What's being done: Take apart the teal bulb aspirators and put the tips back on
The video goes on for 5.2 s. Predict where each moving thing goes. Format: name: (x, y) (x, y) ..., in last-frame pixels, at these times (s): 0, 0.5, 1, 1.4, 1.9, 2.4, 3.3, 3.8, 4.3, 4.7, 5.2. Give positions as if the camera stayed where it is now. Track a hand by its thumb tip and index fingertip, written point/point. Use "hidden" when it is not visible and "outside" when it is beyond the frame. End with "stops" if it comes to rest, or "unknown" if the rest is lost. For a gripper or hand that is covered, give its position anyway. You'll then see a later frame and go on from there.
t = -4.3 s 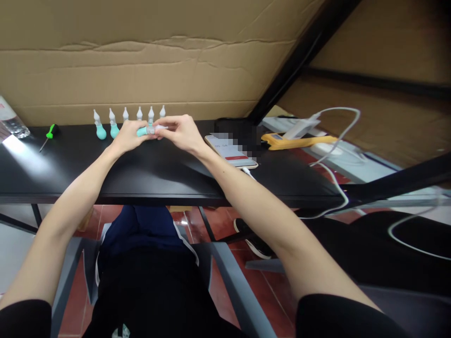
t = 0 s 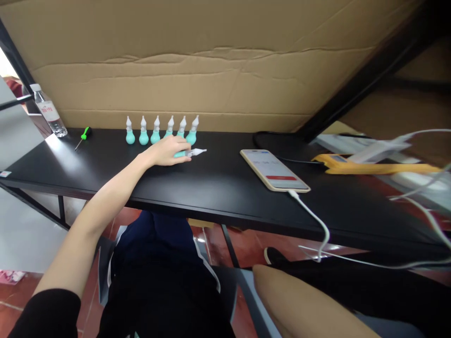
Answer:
teal aspirator bulb: (180, 154) (179, 154) (176, 148) (170, 139) (168, 139) (166, 140) (171, 139) (165, 132) (169, 144) (169, 146) (172, 148)
clear plastic collar: (191, 153) (189, 153) (186, 144) (185, 142) (184, 138) (183, 135) (191, 136) (195, 147) (187, 152) stops
white aspirator tip: (199, 151) (198, 150) (192, 140) hidden hidden hidden hidden hidden hidden (198, 145) (202, 147)
left hand: (189, 158)/(185, 159) (188, 157)/(187, 156) (184, 150)/(183, 148) (181, 138)/(178, 134) (175, 139)/(175, 137) (180, 141)/(169, 144) (184, 150)/(183, 122) (169, 132)/(177, 118) (170, 151)/(182, 134) (175, 155)/(176, 150) (178, 156)/(180, 155)

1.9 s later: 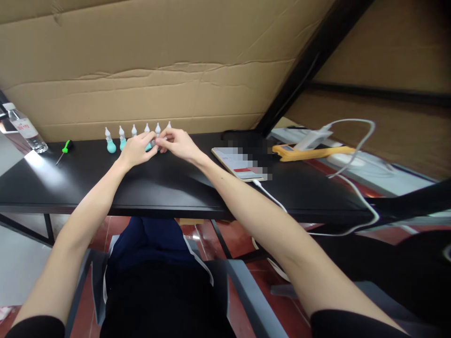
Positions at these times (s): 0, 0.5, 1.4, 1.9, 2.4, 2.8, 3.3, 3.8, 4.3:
teal aspirator bulb: (149, 146) (147, 148) (151, 146) (145, 140) (150, 151) (151, 153) (153, 155) (155, 156) (150, 152)
clear plastic collar: (157, 147) (155, 144) (162, 144) (171, 152) (164, 158) stops
left hand: (154, 146)/(155, 144) (159, 147)/(150, 151) (164, 156)/(160, 131) (148, 140)/(154, 127) (152, 157)/(161, 141) (157, 161)/(157, 156) (159, 161)/(161, 160) (157, 161)/(163, 162) (158, 158)/(156, 156)
right hand: (146, 141)/(159, 143) (151, 144)/(157, 146) (156, 145)/(154, 147) (174, 150)/(166, 152) (175, 148)/(160, 147) (179, 157)/(173, 155) (181, 156)/(178, 152) (183, 158)/(178, 153) (167, 161)/(160, 160)

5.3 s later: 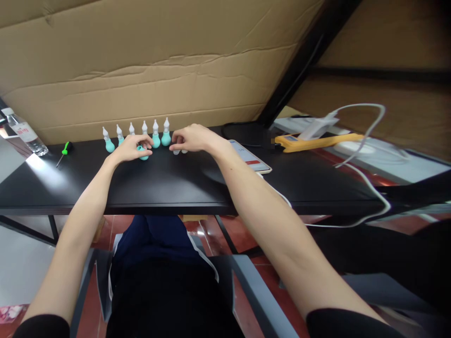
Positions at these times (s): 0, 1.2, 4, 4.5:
teal aspirator bulb: (143, 154) (133, 157) (132, 164) (132, 164)
teal aspirator bulb: (166, 139) (168, 135) (156, 142) (156, 143)
white aspirator tip: (167, 123) (178, 119) (159, 118) (159, 118)
left hand: (151, 154)/(150, 149) (143, 161)/(146, 153) unknown
right hand: (172, 148)/(173, 147) (170, 123)/(169, 116) (151, 126)/(156, 127) (150, 126)/(155, 126)

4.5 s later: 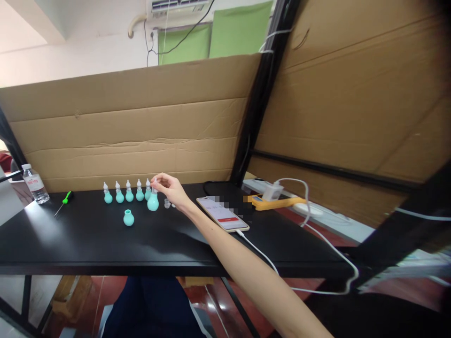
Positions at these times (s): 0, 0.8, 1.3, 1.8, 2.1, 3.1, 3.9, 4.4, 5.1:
teal aspirator bulb: (153, 202) (150, 183) (148, 189) (145, 187) (145, 190) (144, 192) stops
clear plastic collar: (154, 191) (158, 180) (155, 187) (163, 179) (175, 193) (175, 197) stops
white aspirator tip: (155, 182) hidden hidden (167, 176) hidden hidden hidden (189, 203) (183, 202)
right hand: (148, 185)/(152, 184) (156, 178)/(165, 178) (153, 185)/(151, 185) (166, 173)/(161, 176) (171, 189)/(174, 187) (168, 191)/(171, 191) (187, 207)/(180, 204) (193, 206)/(188, 204) (182, 209)/(182, 205)

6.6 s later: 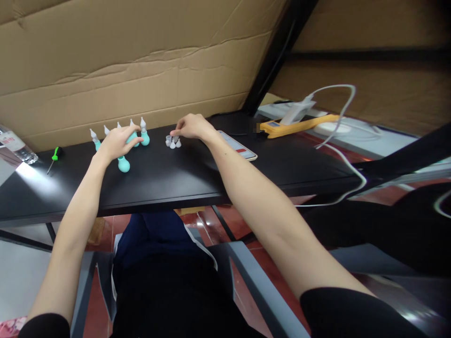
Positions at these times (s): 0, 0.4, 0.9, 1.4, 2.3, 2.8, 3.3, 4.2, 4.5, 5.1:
teal aspirator bulb: (132, 138) (129, 136) (135, 148) (137, 161) stops
teal aspirator bulb: (145, 138) (145, 138) (145, 138) (145, 138) (145, 138) (147, 137) (133, 138) (127, 133) stops
white aspirator tip: (142, 122) (142, 122) (142, 122) (142, 122) (142, 122) (144, 114) (141, 123) (181, 136) (188, 139) (185, 142)
left hand: (140, 139)/(139, 134) (137, 134)/(136, 135) (142, 151)/(140, 147) (141, 165)/(139, 157) (140, 166)/(140, 160) (141, 138)/(138, 142) unknown
right hand: (171, 134)/(174, 134) (171, 133)/(173, 134) (171, 132)/(172, 133) (171, 133)/(173, 133) (147, 133)/(143, 120) (142, 132)/(136, 122) (126, 129)/(131, 118) (169, 122)/(170, 120) (186, 137)/(183, 134) (163, 120)/(166, 118)

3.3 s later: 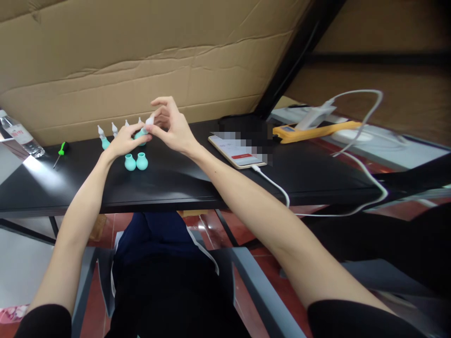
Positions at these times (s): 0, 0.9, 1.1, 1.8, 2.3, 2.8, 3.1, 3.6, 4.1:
teal aspirator bulb: (140, 135) (134, 131) (135, 132) (136, 133) (144, 137) (135, 127) stops
clear plastic collar: (146, 128) (146, 125) (146, 126) (148, 128) (155, 134) (167, 114) (179, 125) (191, 136) (190, 136)
white aspirator tip: (150, 120) (189, 136) (196, 139) (193, 142) stops
right hand: (134, 126)/(139, 115) (178, 120)/(178, 119) (193, 137)/(191, 134) (172, 118)/(175, 116) (151, 136)/(151, 140) (162, 106)/(161, 115) (182, 104)/(189, 111) (183, 130)/(189, 131) (180, 125)/(185, 131)

